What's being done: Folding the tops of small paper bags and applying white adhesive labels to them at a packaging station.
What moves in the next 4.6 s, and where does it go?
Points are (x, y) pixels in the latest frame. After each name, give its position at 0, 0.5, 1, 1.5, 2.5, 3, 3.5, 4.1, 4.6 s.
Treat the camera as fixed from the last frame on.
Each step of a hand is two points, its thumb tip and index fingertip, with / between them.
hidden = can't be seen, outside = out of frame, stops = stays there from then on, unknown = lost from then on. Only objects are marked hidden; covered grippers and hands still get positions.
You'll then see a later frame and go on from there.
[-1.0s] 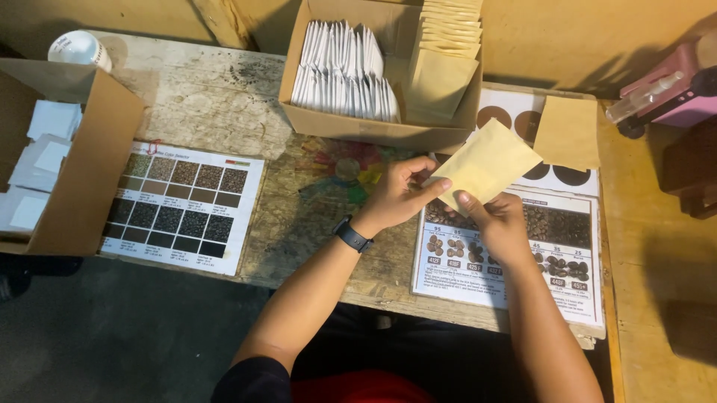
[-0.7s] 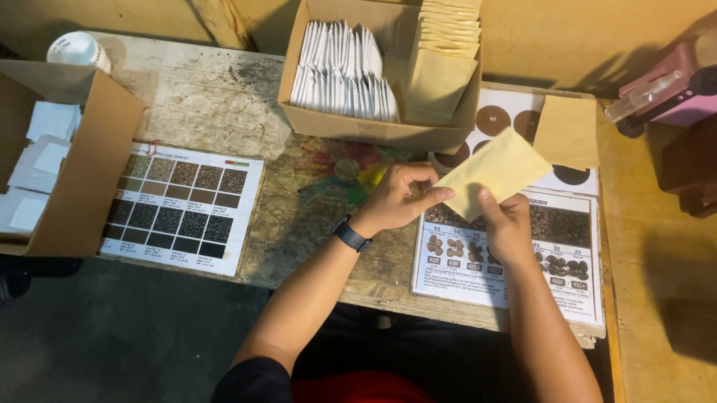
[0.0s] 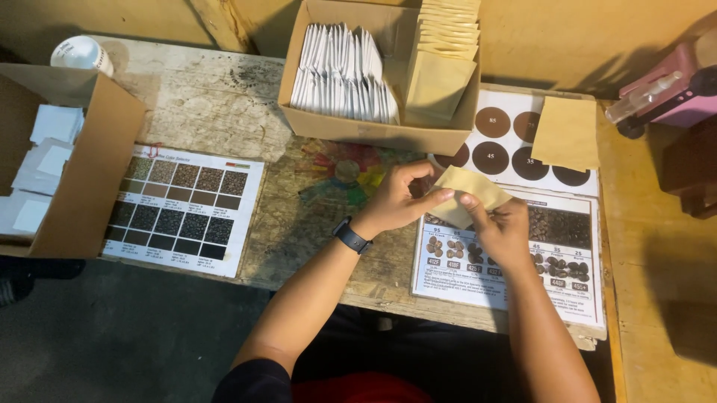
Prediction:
small tan paper bag: (466, 195) (470, 188) (471, 169) (466, 179) (480, 176) (459, 193) (464, 191) (455, 196) (456, 195)
left hand: (452, 193)/(438, 199) (450, 190)/(444, 190) (441, 181)/(438, 178) (441, 183)/(440, 179) (445, 188)/(442, 175) (444, 186)/(440, 186) (445, 185)/(439, 186) (441, 185)/(438, 183) (439, 207)/(410, 207)
right hand: (464, 201)/(465, 206) (471, 191)/(469, 187) (454, 196)/(452, 188) (463, 195)/(459, 190) (488, 177)/(486, 174) (474, 183)/(466, 193) (495, 187)/(482, 199) (480, 191)/(480, 193) (481, 195)/(477, 191)

